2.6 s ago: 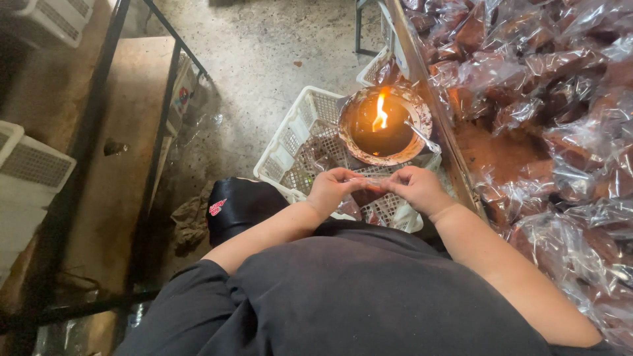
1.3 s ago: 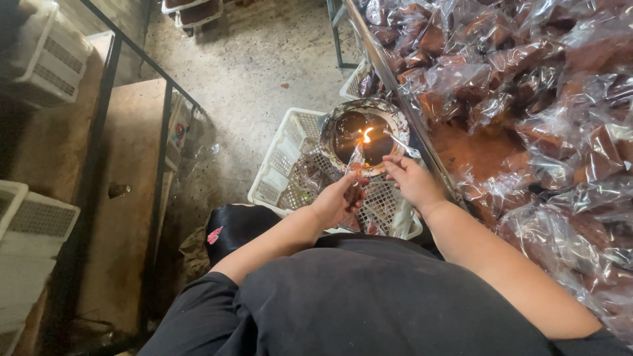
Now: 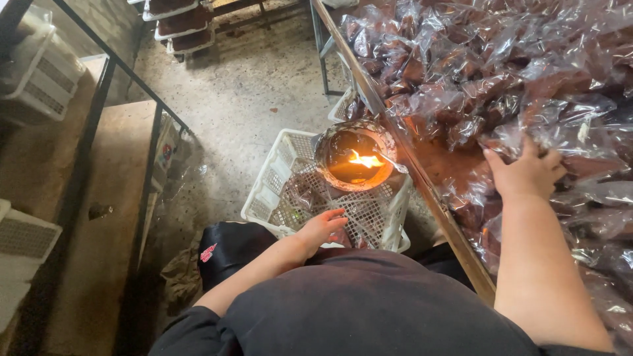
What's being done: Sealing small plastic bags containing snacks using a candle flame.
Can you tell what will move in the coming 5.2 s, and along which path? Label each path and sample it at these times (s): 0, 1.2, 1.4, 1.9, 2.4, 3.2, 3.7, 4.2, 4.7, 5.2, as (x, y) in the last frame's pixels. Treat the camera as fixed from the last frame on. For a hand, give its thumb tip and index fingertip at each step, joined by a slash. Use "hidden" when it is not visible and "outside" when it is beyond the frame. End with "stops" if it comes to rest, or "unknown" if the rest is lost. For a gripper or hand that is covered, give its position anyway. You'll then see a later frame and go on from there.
clear bag with brown snack: (514, 146) (340, 202) (341, 200) (338, 200) (341, 200) (350, 220) (353, 212) (349, 199) (346, 193) (347, 204)
left hand: (346, 218)/(345, 210) (342, 207)/(337, 193) (342, 209)/(337, 197) (341, 210)/(338, 195) (343, 208)/(336, 194) (341, 208)/(337, 210) (342, 206)/(337, 192) (356, 190)/(357, 199) (345, 181)/(358, 195) (348, 202)/(342, 190)
right hand: (487, 152)/(525, 139) (362, 199)/(361, 195) (358, 211)/(362, 201) (361, 201)/(365, 195) (360, 196)/(365, 196) (361, 203)/(370, 163) (364, 198)/(367, 204) (381, 174)/(379, 172) (370, 185)/(365, 181) (359, 197)/(363, 202)

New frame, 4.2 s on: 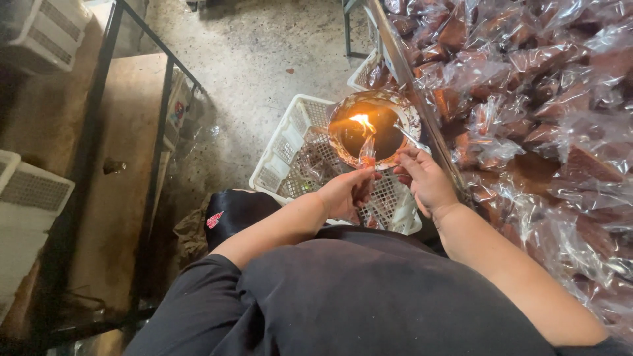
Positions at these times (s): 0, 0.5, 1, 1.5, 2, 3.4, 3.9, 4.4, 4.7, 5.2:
clear bag with brown snack: (364, 178) (361, 171) (361, 184) (363, 199) hidden hidden hidden hidden hidden hidden
clear bag with brown snack: hidden hidden hidden hidden hidden (359, 176) (358, 182) (355, 195) (360, 197) (363, 192)
left hand: (372, 171)/(373, 180) (362, 159)/(374, 175) (363, 183)/(357, 169) (356, 196)/(347, 182) (359, 198)/(358, 190) (353, 184)/(347, 168) (353, 190)/(355, 170) (349, 182)/(348, 182) (354, 181)/(351, 182) (352, 184)/(348, 173)
right hand: (403, 155)/(401, 152) (388, 166)/(384, 161) (375, 179)/(379, 185) (469, 130)/(487, 112) (468, 135)/(479, 125) (370, 186)/(377, 178) (369, 190)/(375, 177) (372, 189)/(364, 172) (380, 181)/(395, 141) (378, 180)/(378, 185)

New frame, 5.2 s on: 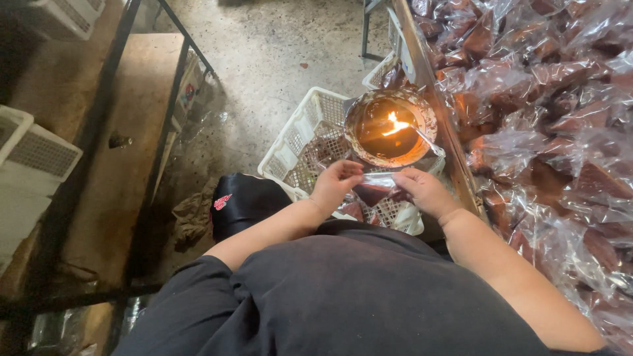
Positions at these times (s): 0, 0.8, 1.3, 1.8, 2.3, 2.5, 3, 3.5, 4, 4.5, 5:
clear bag with brown snack: (497, 154) (497, 154) (497, 154) (497, 154) (484, 142) (390, 175) (373, 198) (376, 193) (372, 171) (385, 191) (370, 205)
left hand: (366, 180)/(362, 169) (378, 171)/(380, 181) (389, 188)/(389, 189) (376, 185)/(373, 170) (369, 191)/(368, 184) (364, 172)/(374, 180) (377, 197)/(373, 190) (374, 189)/(375, 176) (385, 161)/(389, 169) (394, 190)/(394, 187) (374, 196)/(374, 180)
right hand: (392, 178)/(391, 183) (429, 150)/(426, 146) (400, 163)/(395, 165) (396, 170)/(403, 169) (474, 139)/(471, 137) (392, 189)/(391, 173) (394, 180)/(396, 160) (391, 178)/(391, 179) (421, 151)/(420, 149) (404, 166)/(400, 167) (387, 180)/(398, 194)

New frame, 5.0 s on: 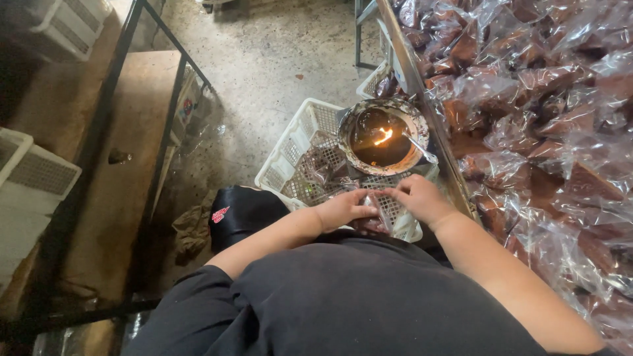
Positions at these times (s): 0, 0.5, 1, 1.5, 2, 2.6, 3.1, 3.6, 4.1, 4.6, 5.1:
clear bag with brown snack: (369, 213) (340, 185) stops
left hand: (372, 204)/(371, 189) (331, 199)/(325, 194) (323, 198)/(325, 198) (327, 196)/(331, 194) (317, 215)/(306, 221) (282, 230)/(281, 224) (278, 229)/(280, 216) (264, 213)/(264, 209) (267, 206)/(268, 202) (273, 191)/(268, 174) (270, 196)/(275, 175)
right hand: (384, 189)/(395, 201) (389, 190)/(392, 195) (440, 191)/(452, 169) (452, 212)/(480, 191) (467, 216)/(493, 202) (459, 211)/(481, 191) (452, 211)/(473, 195) (441, 205)/(466, 189) (446, 209)/(469, 192) (451, 208)/(476, 182) (434, 239)/(454, 233)

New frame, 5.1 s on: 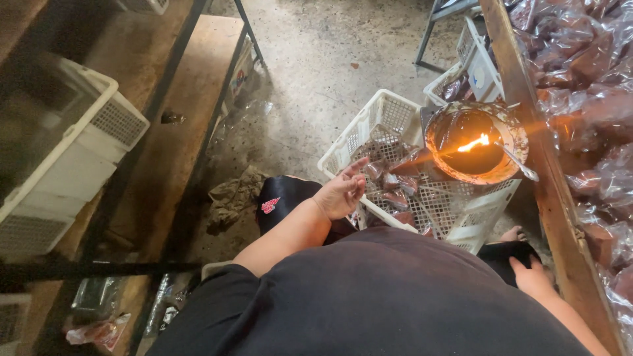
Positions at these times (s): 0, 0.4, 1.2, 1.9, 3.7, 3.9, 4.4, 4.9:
right hand: (511, 256)/(529, 252) (532, 263)/(534, 269) (519, 254)/(542, 264) (524, 256)/(542, 267) unknown

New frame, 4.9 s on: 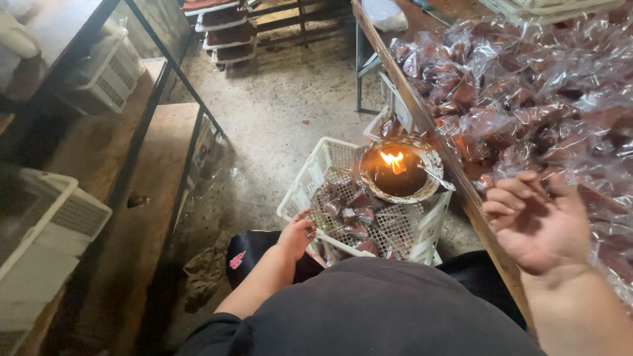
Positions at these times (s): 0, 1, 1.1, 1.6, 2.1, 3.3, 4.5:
clear bag with brown snack: hidden (519, 175) (519, 175) (497, 181) (403, 209) (392, 211) (398, 221)
left hand: (311, 222)/(311, 210) (326, 238)/(324, 225) (330, 237)/(328, 224) (333, 230)/(336, 223) (413, 214)/(404, 191) (396, 218)/(383, 199) (391, 214)/(386, 217)
right hand: (553, 178)/(542, 182) (465, 191)/(478, 186) (455, 192)/(472, 186) (486, 185)/(502, 177) (409, 213)/(410, 206) (405, 204)/(408, 204) (411, 207)/(421, 169)

